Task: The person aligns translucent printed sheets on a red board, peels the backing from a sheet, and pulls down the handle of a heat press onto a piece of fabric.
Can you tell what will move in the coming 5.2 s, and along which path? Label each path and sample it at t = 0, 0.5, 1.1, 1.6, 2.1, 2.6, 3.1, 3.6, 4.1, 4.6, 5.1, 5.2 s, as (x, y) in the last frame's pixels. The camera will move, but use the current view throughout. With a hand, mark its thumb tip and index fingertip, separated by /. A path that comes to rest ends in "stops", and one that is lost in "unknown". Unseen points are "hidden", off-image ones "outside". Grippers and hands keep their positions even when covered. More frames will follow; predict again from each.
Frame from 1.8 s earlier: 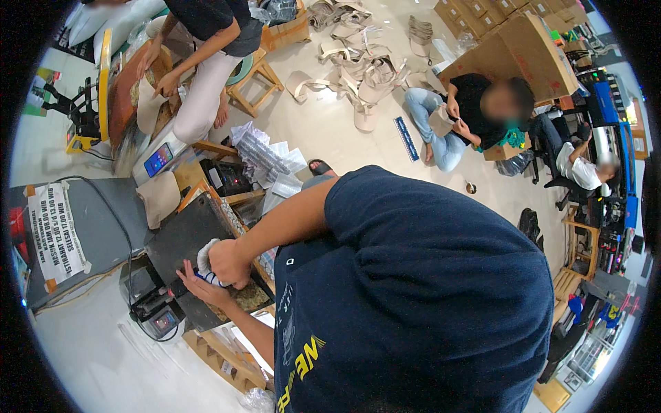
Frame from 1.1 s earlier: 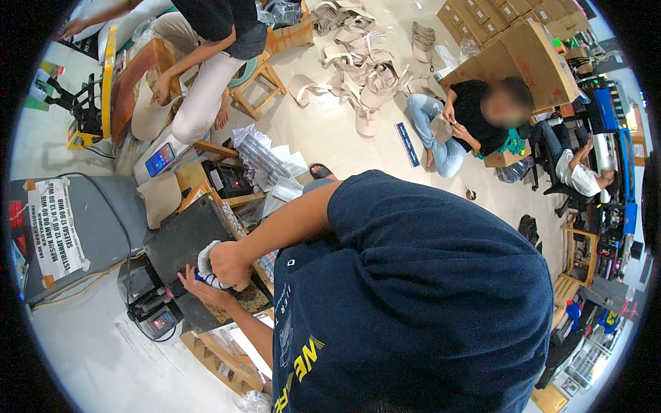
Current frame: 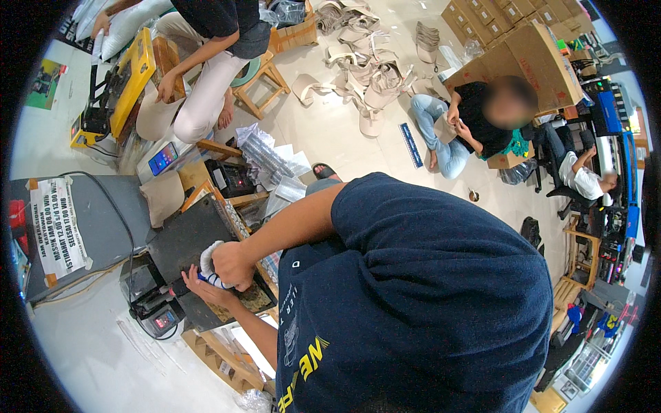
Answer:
black heat press lid with wrapped handle: (195, 258) (195, 258) (195, 260) (192, 266) (200, 284) (200, 280) (202, 281) (202, 281) (200, 280) stops
speckled foam pad: (248, 298) (248, 298) (248, 299) (239, 303) (230, 306) (238, 295) (241, 296) (238, 293) (238, 290) stops
left hand: (196, 281)/(194, 268) (198, 282)/(195, 268) (198, 283)/(194, 269) (200, 284)/(191, 276) (212, 274)/(195, 277) (217, 278)/(204, 296) (217, 280)/(207, 298) stops
right hand: (241, 284)/(236, 273) (243, 284)/(237, 273) (242, 285)/(239, 274) (248, 285)/(248, 269) (245, 279)/(241, 261) (242, 276)/(239, 259) (242, 276)/(240, 259) (248, 271)/(243, 248) (257, 269)/(252, 237) (259, 268)/(253, 241) (260, 262)/(253, 235) (259, 261)/(251, 235)

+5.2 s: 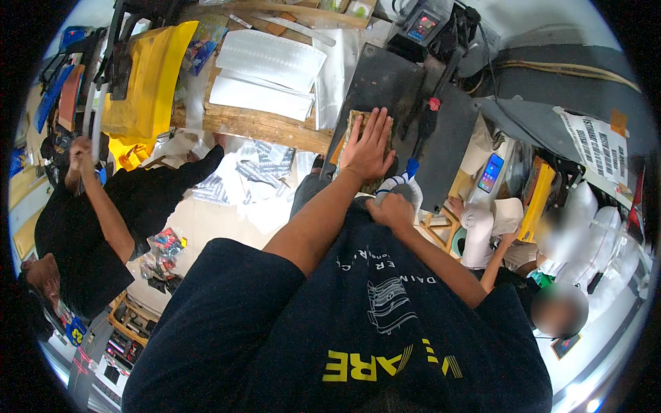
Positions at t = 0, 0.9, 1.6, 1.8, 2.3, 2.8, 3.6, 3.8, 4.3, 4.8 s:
black heat press lid with wrapped handle: (411, 127) (409, 127) (427, 154) (427, 142) (427, 134) (421, 147) (418, 135) (415, 110) (428, 107) (408, 102)
speckled foam pad: (365, 144) (358, 142) (399, 179) stops
left hand: (392, 152)/(388, 119) (391, 146)/(385, 112) (385, 154)/(374, 119) (298, 165)/(289, 144) (308, 190)/(306, 184) (290, 206)/(287, 203) (291, 181)/(278, 153) (607, 225)/(633, 170) unknown
right hand: (366, 202)/(386, 206) (367, 200)/(379, 203) (503, 215)/(512, 197) (560, 217)/(564, 199) (555, 197)/(563, 180) (505, 190)/(512, 177) (564, 148)/(564, 139) (621, 102)/(612, 96) unknown

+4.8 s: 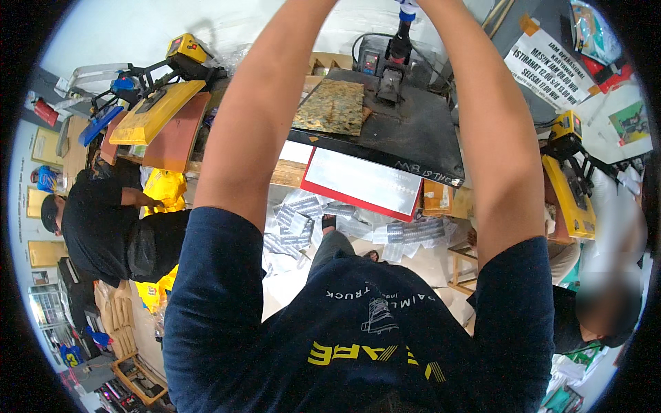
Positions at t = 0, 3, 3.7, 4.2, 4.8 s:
black heat press lid with wrapped handle: (384, 122) (385, 143) stops
translucent white transfer sheet: (364, 180) (374, 178) (371, 179) (427, 193) hidden
left hand: outside (285, 271)/(284, 271) (269, 265)/(266, 266) (278, 252)/(277, 253) (273, 243)/(276, 240)
right hand: outside (336, 203)/(339, 195) (323, 188)/(328, 184) (437, 227)/(445, 230) (391, 278)/(390, 284)

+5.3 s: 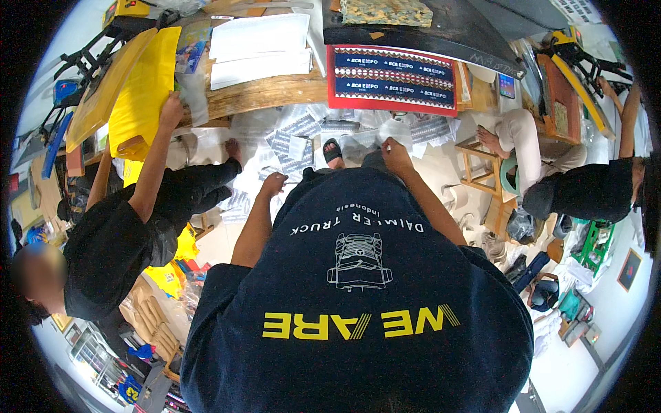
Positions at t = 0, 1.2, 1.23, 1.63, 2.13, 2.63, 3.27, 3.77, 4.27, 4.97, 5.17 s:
navy printed fabric strip: (393, 78) (393, 78) (390, 78) (393, 77) (403, 91) (406, 194) hidden hidden hidden hidden hidden
translucent white transfer sheet: hidden hidden hidden hidden hidden hidden hidden (408, 47) (421, 59) (412, 90) (412, 100)
left hand: (288, 177)/(285, 179) (286, 181)/(284, 175) (283, 183)/(282, 175) (286, 180)/(285, 179) (286, 182)/(289, 180) (281, 183)/(284, 176) (285, 175)/(285, 176) (280, 201)/(279, 197) (286, 184)/(285, 186) (287, 178)/(286, 180) (283, 176)/(282, 175)
right hand: (383, 148)/(386, 147) (451, 101)/(455, 102) (449, 99)/(454, 99) (451, 84)/(457, 88) (456, 110)/(456, 117) (415, 223)/(414, 225) (455, 94)/(458, 98) (447, 45)/(462, 44) (450, 77)/(457, 77) (433, 146)/(433, 152) (427, 164)/(428, 167)

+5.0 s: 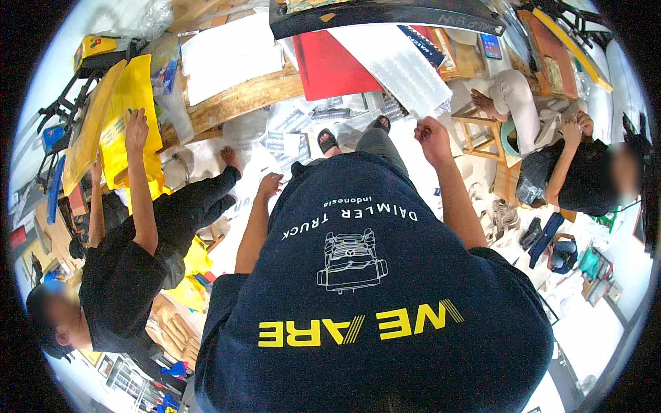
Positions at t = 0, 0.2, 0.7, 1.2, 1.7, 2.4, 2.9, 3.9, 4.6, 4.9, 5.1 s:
navy printed fabric strip: (421, 44) (421, 44) (421, 44) (421, 44) (421, 44) (421, 44) (421, 44) (421, 59) (416, 209) (405, 199) (405, 199)
left hand: (283, 177)/(282, 179) (278, 176)/(277, 175) (282, 179)/(281, 180) (282, 179)/(282, 181) (279, 185)/(278, 179) (275, 184)/(274, 188) (279, 174)/(279, 178) (271, 173)/(270, 171) (260, 159)/(260, 161) (286, 116)/(284, 115) (289, 125)/(286, 128)
right hand: (422, 121)/(424, 127) (420, 139)/(421, 143) (430, 111)/(429, 115) (422, 100)/(415, 102) (405, 103)/(388, 118) (413, 109)/(407, 107) (415, 118)/(412, 117) (440, 44)/(448, 42) (412, 235)/(412, 240) (379, 224)/(376, 231) (377, 195)/(372, 202)

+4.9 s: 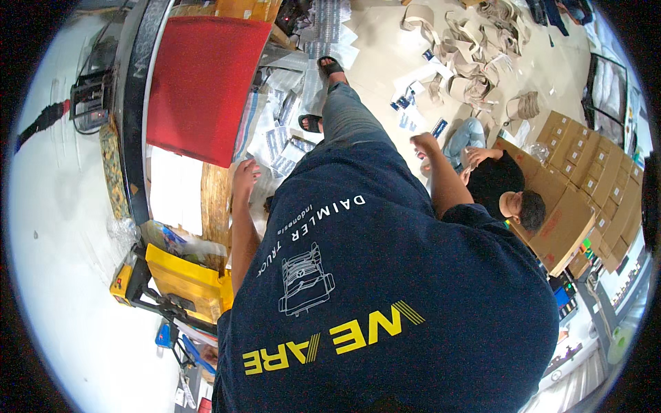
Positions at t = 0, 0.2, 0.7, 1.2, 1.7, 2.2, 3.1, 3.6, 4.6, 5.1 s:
left hand: (254, 162)/(255, 161) (264, 164)/(267, 165) (252, 296)/(260, 263) outside outside outside outside/(315, 410) outside/(272, 406) (193, 223)/(186, 224) (184, 230)/(182, 232)
right hand: (410, 140)/(414, 146) (380, 123)/(384, 131) (389, 111)/(398, 113) (358, 62)/(356, 65) (361, 82)/(364, 84) (360, 72)/(363, 75) (361, 68)/(362, 71) (363, 79)/(364, 79) (373, 77)/(373, 73) (369, 72)/(367, 70)

